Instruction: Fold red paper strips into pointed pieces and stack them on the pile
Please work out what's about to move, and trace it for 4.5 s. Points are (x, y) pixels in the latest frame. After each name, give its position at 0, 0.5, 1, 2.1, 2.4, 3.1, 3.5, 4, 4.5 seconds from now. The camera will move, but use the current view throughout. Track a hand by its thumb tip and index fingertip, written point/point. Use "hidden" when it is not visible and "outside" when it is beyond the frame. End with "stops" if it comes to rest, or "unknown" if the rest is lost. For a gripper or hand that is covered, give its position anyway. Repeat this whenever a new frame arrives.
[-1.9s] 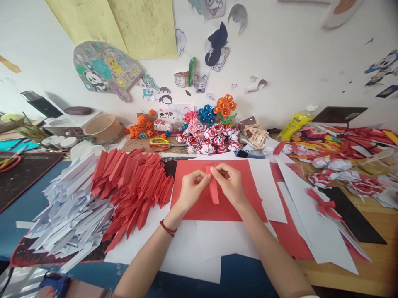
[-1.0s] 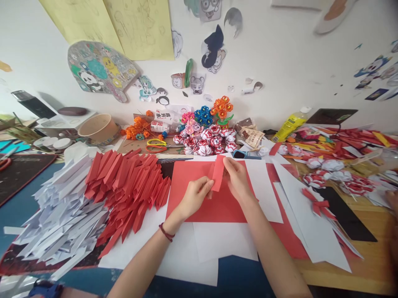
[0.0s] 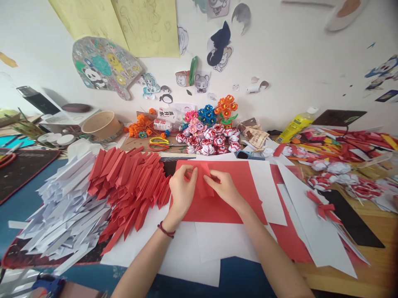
left hand: (195, 170)/(195, 170) (199, 169)/(201, 170) (197, 166)/(198, 171) (201, 170)/(199, 173) (201, 171)/(199, 175) (203, 172)/(203, 176) stops
right hand: (205, 176)/(212, 185) (205, 176)/(217, 185) (206, 176)/(205, 181) (207, 176)/(214, 185) (206, 176)/(213, 185) (208, 176)/(209, 181) (208, 175)/(215, 182) (208, 174)/(214, 182) (207, 176)/(219, 183)

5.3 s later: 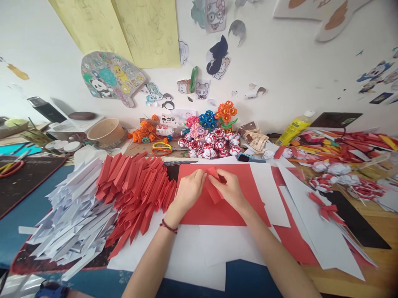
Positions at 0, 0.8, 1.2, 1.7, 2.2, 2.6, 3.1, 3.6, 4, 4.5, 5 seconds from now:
red paper strip: (213, 185) (219, 172) (217, 170) (216, 176) (208, 176) (210, 173) (212, 173) (213, 175) (215, 175) stops
left hand: (205, 176)/(204, 182) (215, 186)/(207, 190) (214, 184)/(210, 181) (209, 190)/(210, 189) (203, 190)/(206, 191) (208, 187)/(207, 184) (209, 186)/(207, 184) (207, 186)/(208, 183) (209, 188)/(209, 185) (208, 184)/(203, 190) (212, 189)/(204, 194)
right hand: (211, 176)/(219, 184) (227, 173)/(226, 165) (215, 180)/(216, 183) (215, 188)/(216, 189) (211, 186)/(216, 190) (212, 186)/(214, 191) (213, 188)/(211, 186) (211, 190)/(209, 185) (212, 189)/(211, 186) stops

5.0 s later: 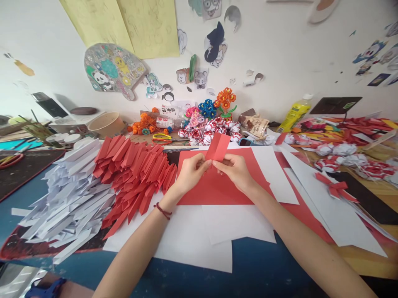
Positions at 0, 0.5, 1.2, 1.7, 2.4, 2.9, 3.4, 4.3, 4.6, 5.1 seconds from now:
red paper strip: (217, 149) (219, 147) (217, 160) (206, 166) (209, 178) (211, 181) (212, 182) (215, 181) (213, 184) (212, 188)
left hand: (213, 162)/(205, 169) (214, 164)/(211, 170) (207, 159)/(201, 169) (200, 153)/(197, 158) (207, 166)/(210, 159) (204, 169)/(211, 166) (205, 170)/(211, 167) (207, 170)/(213, 168) (208, 160)/(208, 164) (210, 164)/(209, 167)
right hand: (215, 162)/(214, 163) (216, 160)/(217, 162) (221, 153)/(224, 160) (213, 165)/(214, 167) (215, 162)/(211, 165) (215, 161)/(213, 164) (215, 163)/(212, 164) (216, 163)/(214, 164) (214, 166)/(212, 166) (211, 170)/(209, 170)

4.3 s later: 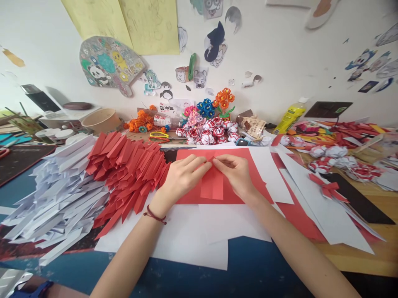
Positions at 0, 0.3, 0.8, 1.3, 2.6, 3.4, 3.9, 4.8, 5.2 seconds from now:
red paper strip: (213, 180) (210, 182) (209, 186) (208, 186) (210, 185) (208, 171) (203, 176) (209, 171) (213, 167)
left hand: (204, 169)/(211, 167) (206, 159)/(206, 162) (208, 162)/(207, 166) (206, 163)/(204, 168) (206, 164)/(201, 172) (209, 171)/(199, 174) (204, 162)/(201, 164) (202, 162)/(209, 154) (205, 155)/(207, 157)
right hand: (214, 162)/(212, 162) (213, 164)/(211, 164) (209, 169)/(207, 169) (207, 168)/(205, 169) (209, 169)/(207, 169) (218, 160)/(217, 159) (206, 175)/(206, 179) (208, 161)/(218, 169) (211, 161)/(220, 170)

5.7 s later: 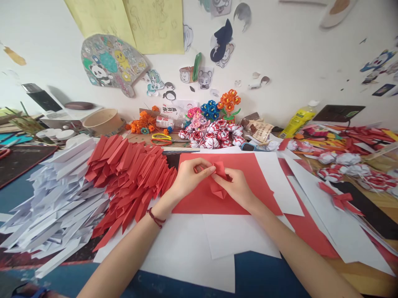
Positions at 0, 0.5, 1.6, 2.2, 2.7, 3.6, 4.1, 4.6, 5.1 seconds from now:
red paper strip: (218, 180) (219, 183) (220, 185) (219, 185) (218, 189) (220, 193) (223, 192) (223, 194) (216, 160)
left hand: (215, 167)/(213, 170) (214, 170)/(212, 172) (214, 169)/(212, 174) (211, 170)/(211, 174) (211, 171)/(210, 175) (212, 173)/(211, 178) (215, 172)/(206, 184) (217, 174)/(213, 178) (205, 161)/(200, 162)
right hand: (213, 174)/(222, 184) (213, 178)/(215, 181) (214, 178)/(215, 184) (213, 179)/(218, 184) (217, 173)/(235, 184) (214, 180)/(230, 189) (219, 176)/(237, 185) (217, 179)/(233, 187) (225, 174)/(215, 169)

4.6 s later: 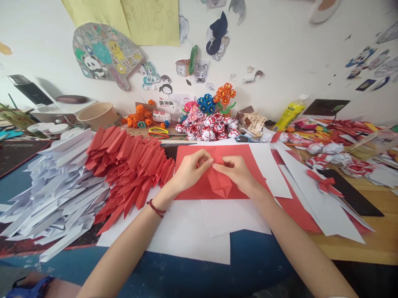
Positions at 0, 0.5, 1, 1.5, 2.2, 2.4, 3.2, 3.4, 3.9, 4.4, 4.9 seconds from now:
red paper strip: (220, 178) (212, 147) (209, 151) (216, 148) (217, 152) (219, 155) (214, 151) (211, 145) (218, 145) (216, 149) (218, 150)
left hand: (213, 160)/(210, 165) (202, 147)/(198, 150) (214, 164)/(209, 168) (212, 161)/(204, 168) (210, 163)/(200, 168) (210, 166)/(201, 170) (207, 161)/(195, 165) (208, 159)/(195, 163) (208, 160)/(204, 166) (203, 158)/(207, 153) (205, 165)/(211, 165)
right hand: (214, 164)/(229, 172) (221, 159)/(212, 157) (216, 160)/(217, 164) (220, 156)/(221, 162) (214, 163)/(213, 164) (212, 167)/(215, 170) (219, 160)/(220, 163) (218, 158)/(216, 159) (220, 156)/(221, 163) stops

